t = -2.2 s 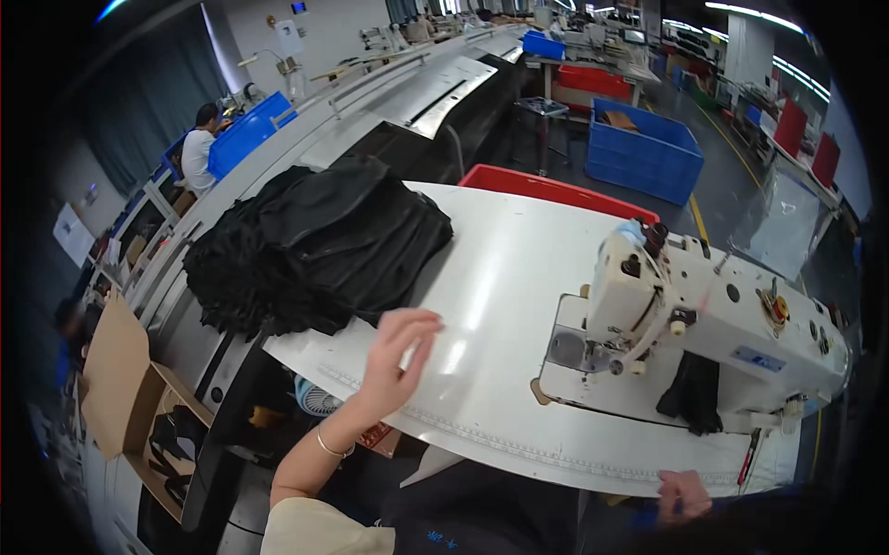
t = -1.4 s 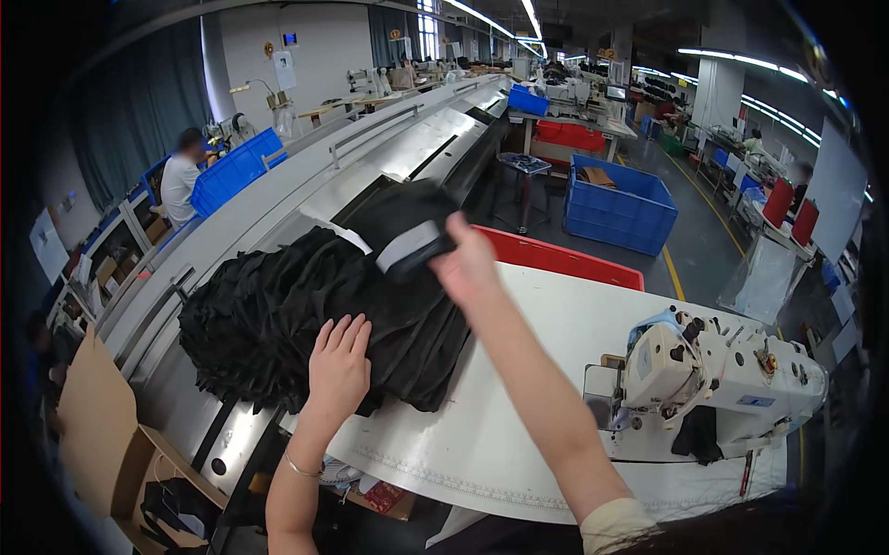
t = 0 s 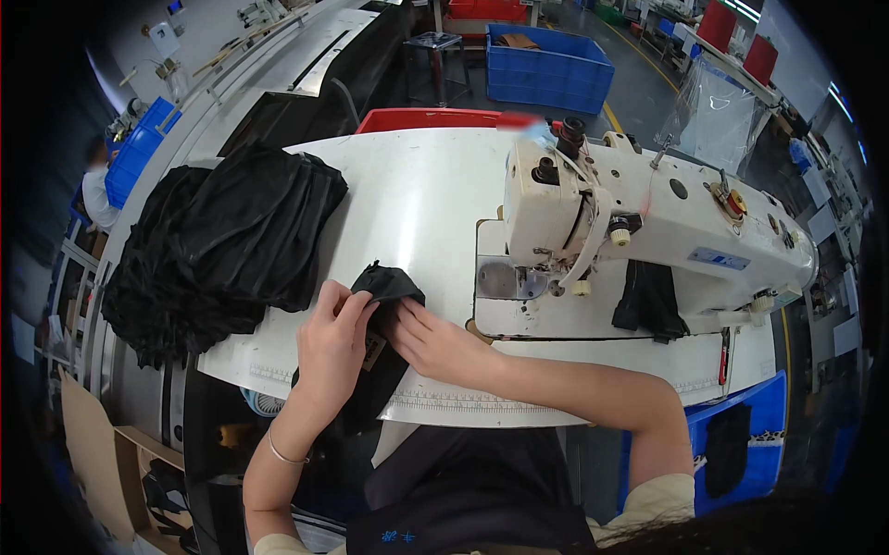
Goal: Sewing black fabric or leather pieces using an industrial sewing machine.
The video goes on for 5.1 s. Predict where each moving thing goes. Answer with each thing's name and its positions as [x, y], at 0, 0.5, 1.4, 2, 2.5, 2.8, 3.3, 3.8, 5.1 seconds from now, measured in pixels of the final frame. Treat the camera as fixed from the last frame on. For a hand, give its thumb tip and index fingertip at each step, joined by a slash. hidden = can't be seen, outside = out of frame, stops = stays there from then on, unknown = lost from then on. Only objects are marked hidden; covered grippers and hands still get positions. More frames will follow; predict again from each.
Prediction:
black fabric pouch with white label: [382, 333] [464, 327] [469, 301] [469, 301] [469, 301] [469, 301] [469, 301] [469, 301] [440, 255]
black zipper strip: hidden hidden [643, 320] [644, 312] [695, 346] [630, 442] [500, 426] [504, 425] [523, 377]
left hand: [371, 304]/[368, 295] [487, 266]/[496, 252] [423, 247]/[429, 227] [625, 310]/[641, 289] [634, 254]/[639, 244] [643, 422]/[634, 418] [485, 437]/[493, 417] [392, 406]/[396, 403] [495, 334]/[499, 305]
right hand: [417, 346]/[393, 323] [508, 409]/[485, 376] [645, 277]/[647, 267] [644, 235]/[644, 220] [716, 380]/[712, 341] [645, 460]/[636, 424] [506, 442]/[508, 417] [623, 430]/[617, 427] [544, 338]/[534, 314]

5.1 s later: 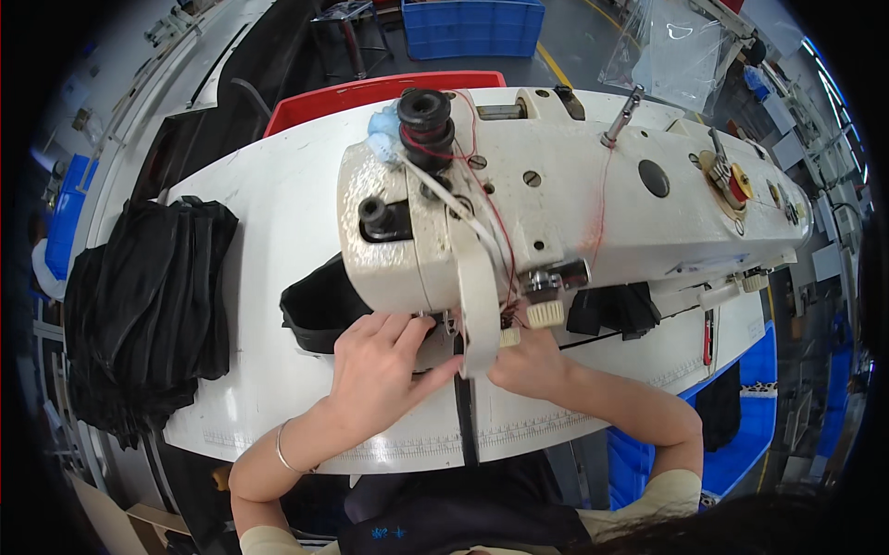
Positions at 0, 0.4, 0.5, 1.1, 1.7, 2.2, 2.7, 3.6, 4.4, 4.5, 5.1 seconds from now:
black fabric pouch with white label: [326, 305] [298, 311] [292, 312] [287, 306] [285, 306] [283, 308] [284, 307] [288, 305] [336, 305] [336, 305] [318, 349]
left hand: [423, 368]/[420, 336] [423, 370]/[440, 344] [411, 368]/[430, 346] [411, 367]/[432, 343] [414, 373]/[435, 345] [415, 376]/[431, 348] [413, 373]/[435, 346] [415, 367]/[433, 344] [395, 366]/[402, 332] [398, 365]/[405, 333] [400, 376]/[420, 355]
right hand: [488, 352]/[470, 329] [484, 359]/[482, 344] [484, 361]/[478, 347] [456, 413]/[447, 394] [453, 410]/[453, 391] [453, 408]/[447, 386] [455, 405]/[456, 387] [455, 396]/[450, 371] [496, 365]/[479, 352] [494, 369]/[475, 357] [482, 390]/[466, 374]

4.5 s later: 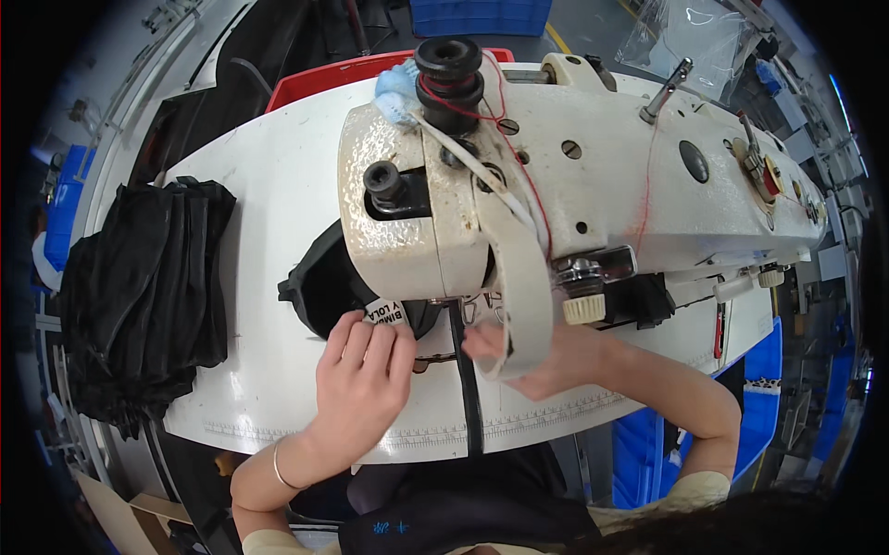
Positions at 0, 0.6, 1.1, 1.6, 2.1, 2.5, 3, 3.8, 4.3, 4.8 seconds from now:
black fabric pouch with white label: [338, 289] [315, 340] [339, 373] [360, 363] [384, 352] [380, 353] [346, 309] [390, 356] [392, 357] [370, 359]
black zipper strip: [468, 382] hidden hidden hidden [467, 372] [468, 373] [462, 359] [464, 380] [465, 379] [470, 416]
left hand: [403, 351]/[411, 318] [405, 362]/[427, 340] [417, 383]/[437, 358] [422, 348]/[443, 325] [432, 467]/[439, 457] [390, 445]/[400, 428] [301, 329]/[312, 317] [433, 461]/[450, 438] [437, 459]/[457, 436] [439, 452]/[461, 425]
right hand: [503, 355]/[484, 342] [491, 377]/[474, 360] [490, 388]/[489, 378] [486, 368]/[473, 348] [477, 474]/[462, 443] [498, 469]/[477, 446] [494, 470]/[481, 449] [489, 475]/[480, 454] [489, 476]/[481, 454] [492, 471]/[481, 447]

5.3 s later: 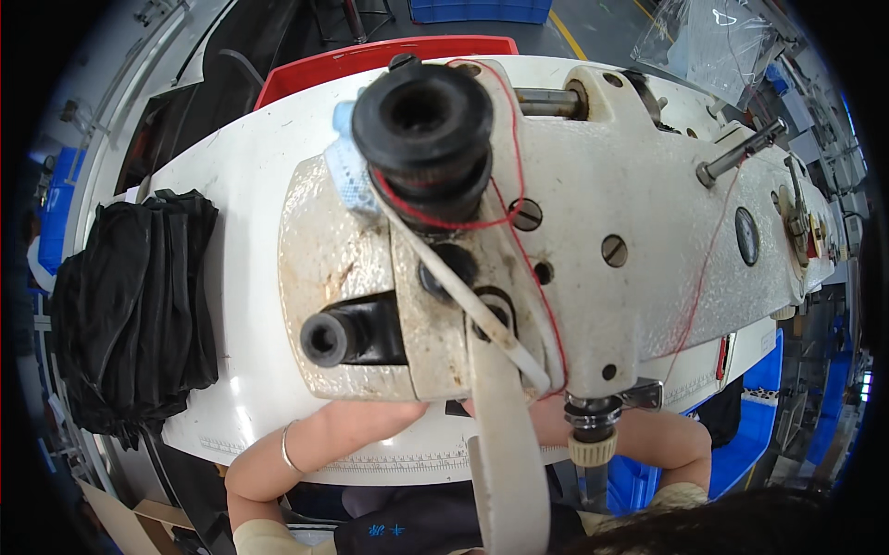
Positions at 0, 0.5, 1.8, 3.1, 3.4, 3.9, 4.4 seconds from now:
black fabric pouch with white label: hidden hidden [309, 226] [266, 365] [277, 351] [291, 322] [282, 333]
black zipper strip: [456, 408] [529, 449] [520, 457] [423, 436] [432, 411] [447, 412] [450, 429]
left hand: [428, 393]/[449, 368] [407, 372]/[429, 345] [407, 333]/[418, 313] [399, 386]/[392, 357] [401, 354]/[399, 338] [424, 285]/[430, 254] [402, 348]/[393, 307]
right hand: [466, 417]/[462, 396] [495, 396]/[474, 373] [479, 354]/[468, 326] [421, 386]/[407, 376] [455, 429]/[436, 418] [480, 371]/[458, 353] [489, 424]/[460, 408]

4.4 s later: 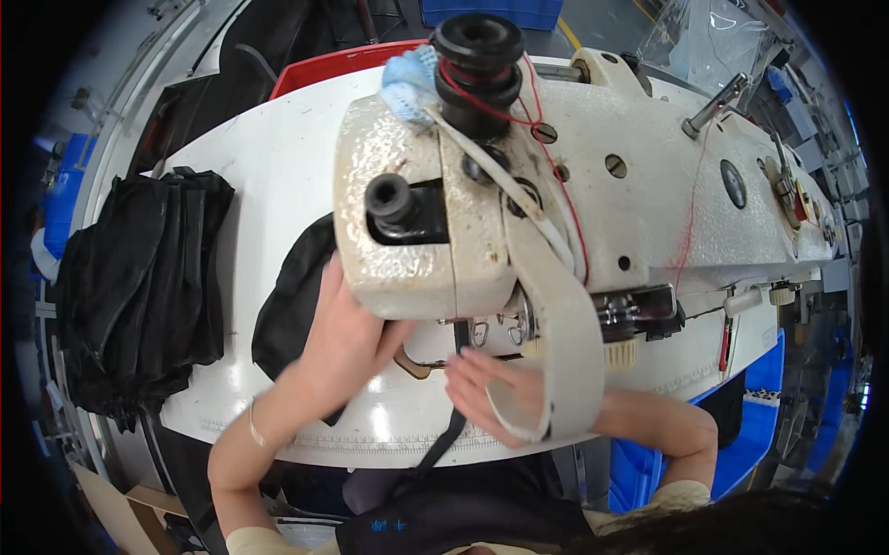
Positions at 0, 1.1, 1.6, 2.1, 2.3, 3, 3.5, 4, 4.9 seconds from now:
black fabric pouch with white label: [294, 305] [309, 298] [321, 311] [300, 309] [289, 306] [291, 325] [278, 348] [275, 360] [288, 341]
black zipper strip: [457, 409] [462, 415] [462, 415] [457, 387] [453, 392] [455, 403] hidden hidden hidden
left hand: [412, 326]/[405, 283] [392, 336]/[386, 307] [437, 324]/[429, 304] [399, 331]/[418, 304] [391, 338]/[409, 310] [415, 357]/[433, 325] [423, 350]/[440, 319] [417, 357]/[430, 328] [421, 360]/[438, 332]
right hand: [495, 409]/[466, 390] [412, 354]/[404, 335] [434, 456]/[404, 402] [472, 381]/[461, 345] [468, 369]/[464, 351] [463, 366]/[466, 361] [492, 383]/[496, 380] [489, 380]/[486, 372] [484, 373]/[478, 365]

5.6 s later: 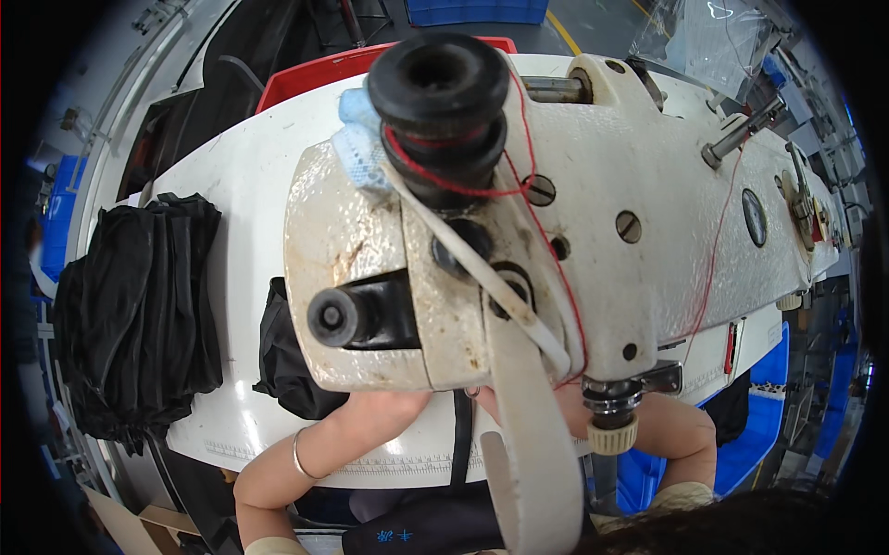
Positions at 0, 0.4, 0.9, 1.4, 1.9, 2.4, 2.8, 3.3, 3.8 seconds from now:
black fabric pouch with white label: [286, 364] [279, 341] [281, 339] [288, 330] [300, 317] [314, 329] [303, 323] [312, 400] [296, 364]
black zipper strip: [463, 430] [455, 421] [453, 421] [455, 412] [452, 408] [452, 420] [460, 411] [458, 434] [455, 411]
left hand: [426, 378]/[440, 355] [418, 368]/[439, 343] [422, 365]/[435, 344] [423, 353]/[441, 334] [428, 346]/[444, 322] [416, 375]/[424, 348] [393, 343]/[418, 325] [432, 393]/[445, 377] [426, 369]/[447, 342]
right hand: [476, 403]/[470, 383] [473, 389]/[463, 363] [481, 389]/[464, 360] [477, 375]/[465, 358] [484, 359]/[479, 352] [496, 384]/[463, 366] [491, 379]/[482, 369] [492, 409]/[484, 390] [483, 386]/[466, 371]

